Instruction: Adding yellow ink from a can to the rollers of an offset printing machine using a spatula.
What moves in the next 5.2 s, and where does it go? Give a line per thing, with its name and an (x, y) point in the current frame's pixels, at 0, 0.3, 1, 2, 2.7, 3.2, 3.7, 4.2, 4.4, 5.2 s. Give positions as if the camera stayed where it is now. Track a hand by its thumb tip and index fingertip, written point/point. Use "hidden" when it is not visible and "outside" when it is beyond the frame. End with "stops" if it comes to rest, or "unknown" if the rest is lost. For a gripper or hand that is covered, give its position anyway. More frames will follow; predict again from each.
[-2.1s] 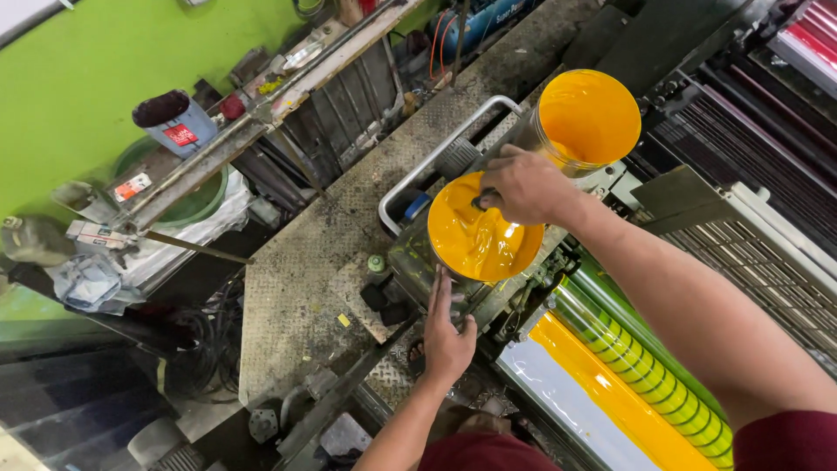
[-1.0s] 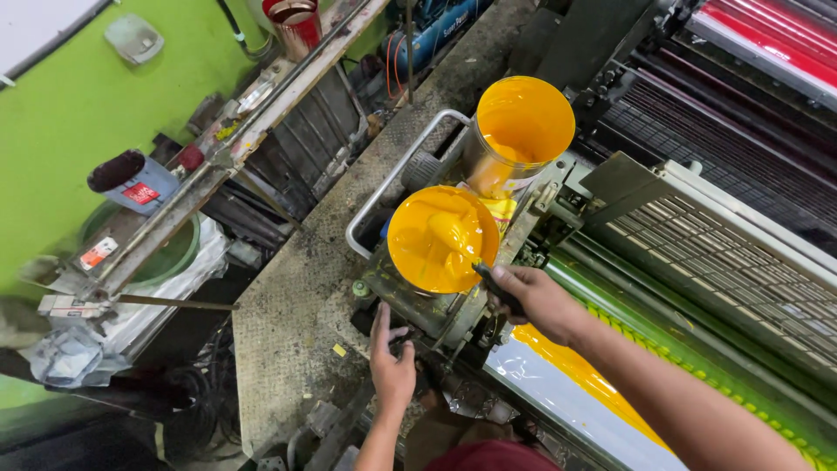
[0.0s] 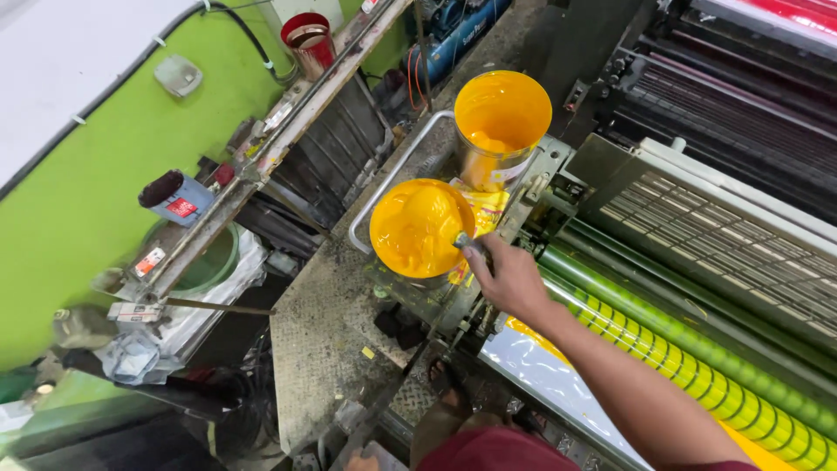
ink spatula with black handle: (459, 238) (466, 229) (467, 239) (649, 357) (659, 341) (681, 358) (620, 333) (629, 322) (633, 322) (595, 316)
left hand: (377, 430)/(362, 429) (385, 442)/(372, 442) (399, 453)/(386, 449) (427, 453)/(415, 449) (434, 459)/(420, 454) (427, 455)/(415, 449) (418, 469)/(405, 464) (417, 468)/(404, 462) (422, 465)/(409, 457) (426, 467)/(414, 460)
right hand: (470, 249)/(472, 256) (483, 248)/(490, 225) (482, 259)/(492, 238) (670, 358)/(659, 342) (696, 336)/(679, 318) (711, 361)/(715, 344) (630, 328)/(637, 317) (640, 318)/(655, 311) (649, 320)/(654, 310) (620, 316)/(616, 303)

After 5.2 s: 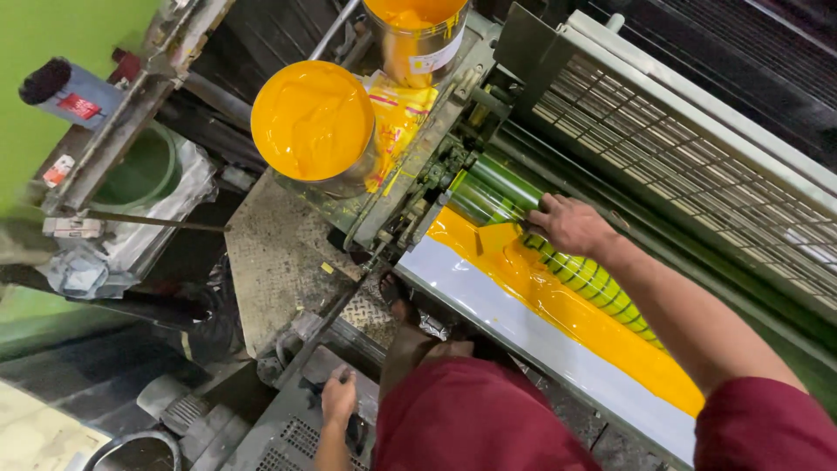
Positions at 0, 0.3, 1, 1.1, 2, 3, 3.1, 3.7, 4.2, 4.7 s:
ink spatula with black handle: (511, 232) (516, 224) (550, 223) (499, 243) (249, 134) (275, 152) (276, 152) (276, 130) (276, 112) (315, 78)
left hand: (351, 372)/(342, 366) (343, 371)/(332, 364) (322, 388)/(313, 384) (330, 403)/(320, 397) (267, 418)/(262, 418) (112, 129)/(114, 124) (134, 119)/(137, 111) (210, 130)/(218, 119) (210, 137)/(220, 128) (277, 6)/(292, 5)
right hand: (534, 231)/(534, 218) (539, 222)/(529, 205) (545, 254)/(548, 241) (502, 268)/(502, 259) (246, 160)/(264, 151) (267, 167)/(283, 151) (267, 165)/(284, 151) unknown

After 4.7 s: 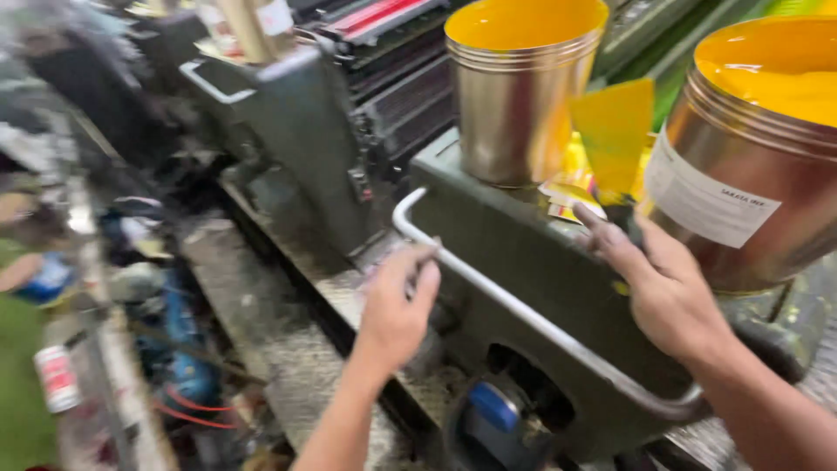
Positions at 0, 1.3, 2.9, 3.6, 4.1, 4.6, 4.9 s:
ink spatula with black handle: (615, 170) hidden (191, 306) (252, 325) (267, 318) (338, 255) (545, 196)
nearly empty yellow ink can: (523, 85) (124, 206) (50, 408) (50, 408) (50, 408) hidden hidden
round metal can lid: outside outside outside outside outside (217, 287) (449, 144)
left hand: (432, 267)/(435, 244) (37, 226)/(61, 210) outside outside unknown

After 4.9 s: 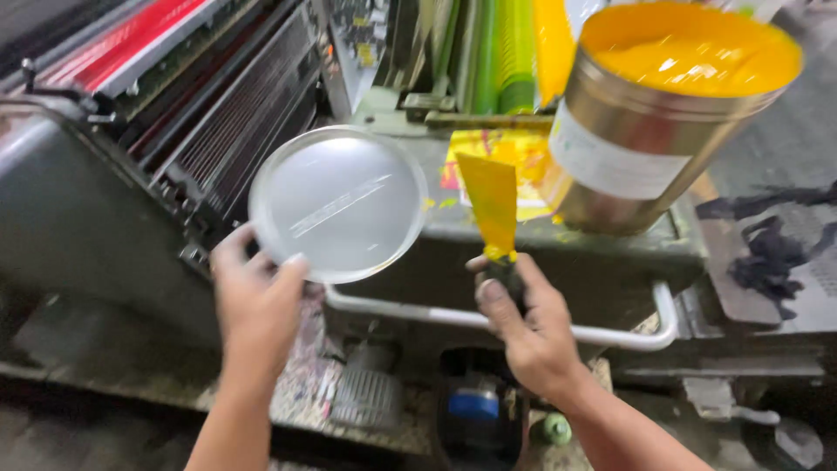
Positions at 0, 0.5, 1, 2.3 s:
ink spatula with black handle: (496, 229) (468, 171) (450, 173) hidden
round metal can lid: (337, 204) (442, 168) (431, 167) hidden
left hand: (302, 260)/(260, 229) (386, 182)/(370, 180) (387, 311)/(379, 287) unknown
right hand: (484, 291)/(471, 273) (511, 212)/(511, 174) (480, 167)/(476, 152) (821, 446)/(836, 435)

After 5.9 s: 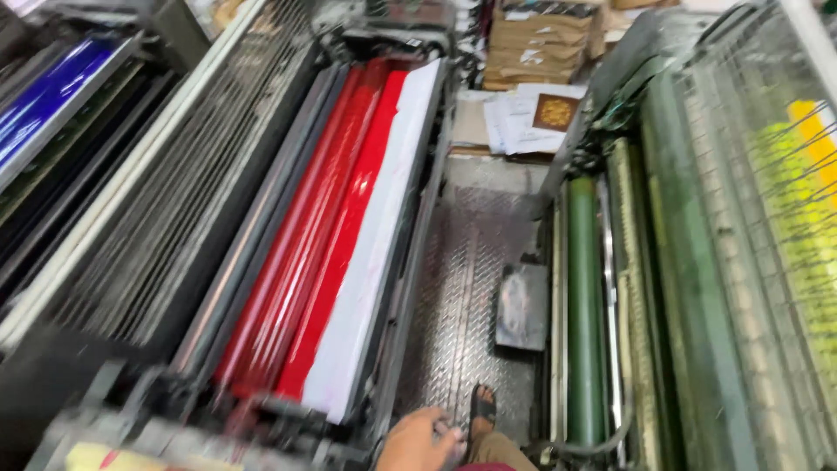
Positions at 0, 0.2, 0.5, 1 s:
left hand: (457, 434)/(446, 416) (477, 341)/(471, 332) (482, 248)/(478, 246) (461, 182)/(454, 185)

